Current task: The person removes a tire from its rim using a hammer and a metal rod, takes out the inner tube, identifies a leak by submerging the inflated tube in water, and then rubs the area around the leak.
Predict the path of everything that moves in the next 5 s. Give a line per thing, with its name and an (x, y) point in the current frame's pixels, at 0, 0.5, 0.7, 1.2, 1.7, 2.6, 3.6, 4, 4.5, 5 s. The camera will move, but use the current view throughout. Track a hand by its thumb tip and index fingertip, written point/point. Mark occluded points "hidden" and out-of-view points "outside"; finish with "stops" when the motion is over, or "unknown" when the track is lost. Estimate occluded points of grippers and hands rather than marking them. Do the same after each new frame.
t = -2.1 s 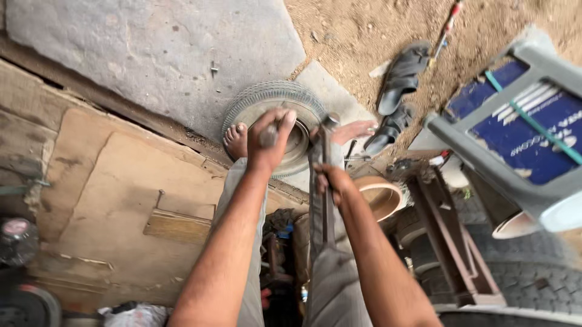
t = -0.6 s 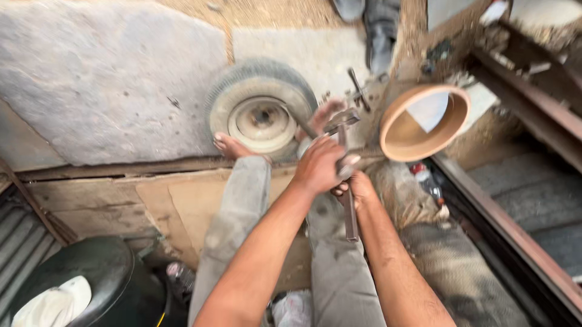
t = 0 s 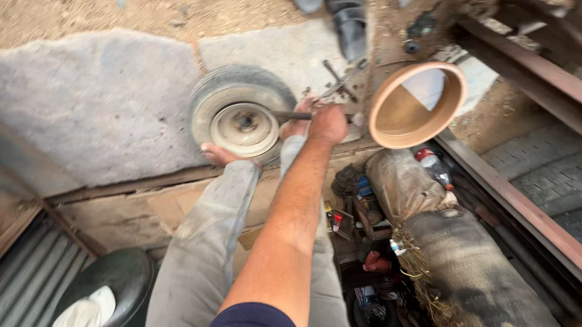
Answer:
metal-handled hammer: (349, 169) (372, 173) (364, 187) (345, 180) (327, 174) (278, 121) (279, 158) (300, 217) (392, 275) (320, 231)
metal rod: (307, 116) (305, 114) (312, 120) (294, 110) (289, 102) (234, 200) (229, 200) (288, 181) (299, 165) (295, 163)
left hand: (340, 117)/(342, 113) (334, 112)/(338, 106) (341, 130)/(346, 125) (325, 117)/(325, 110) (312, 99)/(295, 101) (257, 205)/(241, 210) (253, 214)/(242, 213) (310, 220)/(304, 212) (316, 185)/(318, 181) (317, 180)/(322, 178)
right hand: (442, 231)/(446, 233) (338, 213)/(338, 209) (330, 227)/(330, 224) (427, 248)/(422, 246) (315, 182)/(315, 188) (295, 141)/(292, 138) (269, 167)/(273, 172) (293, 218)/(292, 221) (355, 299)/(356, 297) (283, 246)/(284, 245)

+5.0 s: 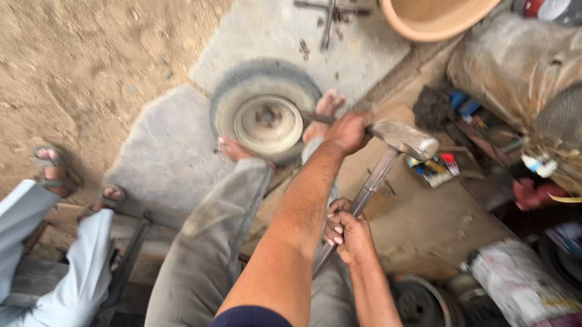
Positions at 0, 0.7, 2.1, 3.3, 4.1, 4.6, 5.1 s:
small rubber tire: (266, 112) (266, 112) (266, 112) (266, 112) (260, 104) (235, 98) hidden
metal-handled hammer: (373, 184) (317, 187) (290, 107) hidden (359, 56) (349, 95) (395, 87)
metal rod: (329, 121) (221, 170) (215, 222) (297, 213) hidden hidden hidden
metal rim half: (267, 124) (267, 124) (267, 124) (267, 124) (267, 124) (255, 104) hidden
left hand: (365, 125)/(371, 119) (234, 154)/(223, 150) (235, 219)/(228, 226) (292, 213)/(288, 214) (245, 152)/(250, 133) (218, 107)/(179, 126) unknown
right hand: (333, 217)/(333, 216) (309, 206)/(311, 208) (308, 131)/(319, 127) (392, 29)/(398, 17) (382, 80)/(396, 72) (369, 113)/(372, 109) (387, 96)/(387, 102)

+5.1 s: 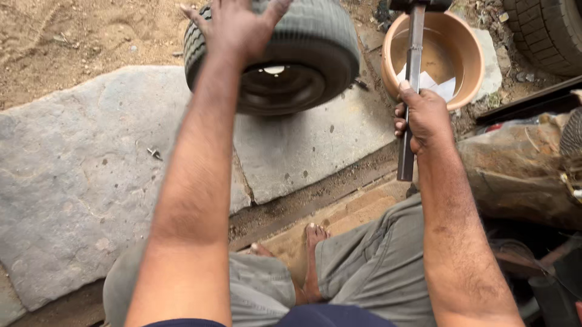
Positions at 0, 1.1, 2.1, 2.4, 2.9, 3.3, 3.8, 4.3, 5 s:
small rubber tire: hidden (215, 136) (313, 97) (324, 105) (272, 121) (268, 120) (267, 136) (261, 161) (253, 162)
metal-handled hammer: (414, 68) (267, 158) (424, 89) (448, 100) (408, 109) (311, 161) (336, 125) (251, 117) outside
metal rim half: hidden (221, 131) hidden hidden (281, 127) (278, 120) (275, 132) (259, 150) (259, 150)
right hand: (403, 85)/(400, 99) (278, 168)/(280, 187) (408, 107)/(403, 132) (443, 112)/(422, 138) (395, 135)/(369, 153) (318, 163)/(317, 184) (338, 134)/(331, 157) (267, 150)/(276, 153) (265, 156)/(267, 156)

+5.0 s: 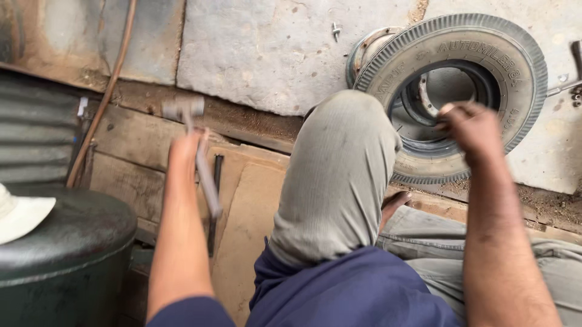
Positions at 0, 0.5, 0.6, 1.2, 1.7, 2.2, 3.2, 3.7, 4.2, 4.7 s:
small rubber tire: (450, 98) (450, 98) (448, 101) (512, 96) outside outside outside (578, 92) (572, 103) outside
metal-handled hammer: (198, 150) (199, 199) (201, 184) stops
metal rim half: (441, 95) (441, 95) (441, 95) (427, 69) (421, 75) (388, 63) (388, 63) (388, 63) (388, 63) (382, 63)
small metal valve tool: (336, 32) (336, 32) (336, 32) (336, 32) (336, 32) (336, 32) (333, 12) (331, 1) (355, 29) hidden
left hand: (205, 125)/(205, 132) (208, 192)/(205, 199) (205, 178)/(195, 182) (413, 60)/(420, 53) (406, 110)/(403, 107) (371, 36)/(369, 39) (326, 32)/(325, 31) outside (363, 15)/(358, 19) (381, 80)/(378, 81)
right hand: (443, 107)/(440, 109) (410, 122)/(409, 121) (397, 113)/(399, 108) (552, 80)/(509, 89) outside outside outside outside outside outside

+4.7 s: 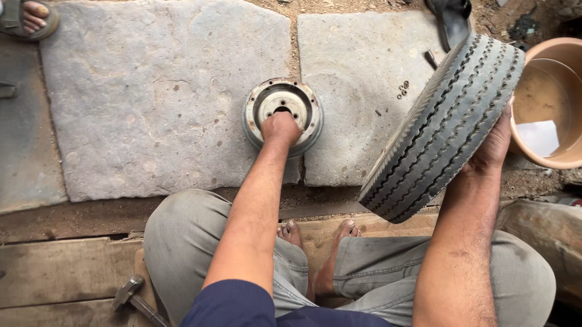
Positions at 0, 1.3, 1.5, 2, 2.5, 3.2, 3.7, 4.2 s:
small rubber tire: (442, 128) (418, 120) (417, 122) (426, 122) (420, 121) (371, 110) (362, 108) (348, 109)
metal rim half: (283, 113) (196, 121) (229, 99) (264, 94) (203, 129) (213, 144) stops
gray inner tube: hidden hidden hidden hidden hidden (345, 153) (329, 150) (315, 152)
left hand: (289, 125)/(287, 125) (215, 121)/(204, 118) (224, 113)/(218, 102) (233, 102)/(239, 82) (228, 131)/(205, 129) (368, 47)/(319, 57) (337, 48)/(304, 59) (295, 58)/(275, 68)
right hand: (513, 93)/(474, 81) (490, 91)/(452, 78) (487, 87)/(449, 75) (503, 95)/(464, 75) (505, 94)/(449, 69) (373, 117)/(347, 111) (424, 116)/(355, 91) (394, 111)/(329, 87)

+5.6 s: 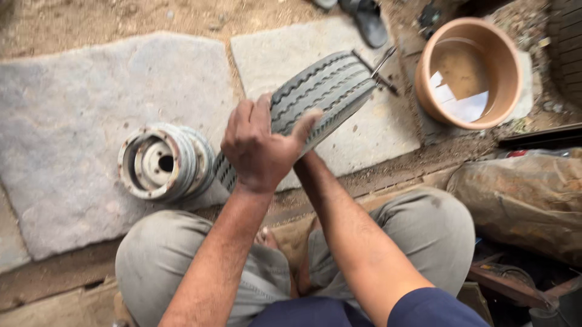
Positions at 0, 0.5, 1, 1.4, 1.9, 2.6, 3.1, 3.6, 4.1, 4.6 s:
small rubber tire: (298, 116) (295, 109) (304, 118) (296, 108) (288, 124) (290, 115) (282, 114) (276, 99) (248, 64) (244, 74)
gray inner tube: hidden hidden (301, 137) (306, 136) (308, 162) (326, 135) (358, 67) (487, 32) (425, 45) (261, 42)
left hand: (319, 118)/(270, 100) (338, 110)/(289, 74) (334, 98)/(291, 78) (331, 75)/(289, 71) (306, 109)/(263, 85) (318, 85)/(279, 76) (297, 72)/(262, 73) (271, 42)/(235, 37) (215, 46)/(204, 63) (160, 78)/(160, 101)
right hand: (296, 98)/(267, 92) (311, 115)/(299, 127) (308, 111)/(314, 114) (310, 158)/(316, 164) (326, 115)/(341, 132) (347, 106)/(345, 115) outside outside outside (345, 78)/(340, 83)

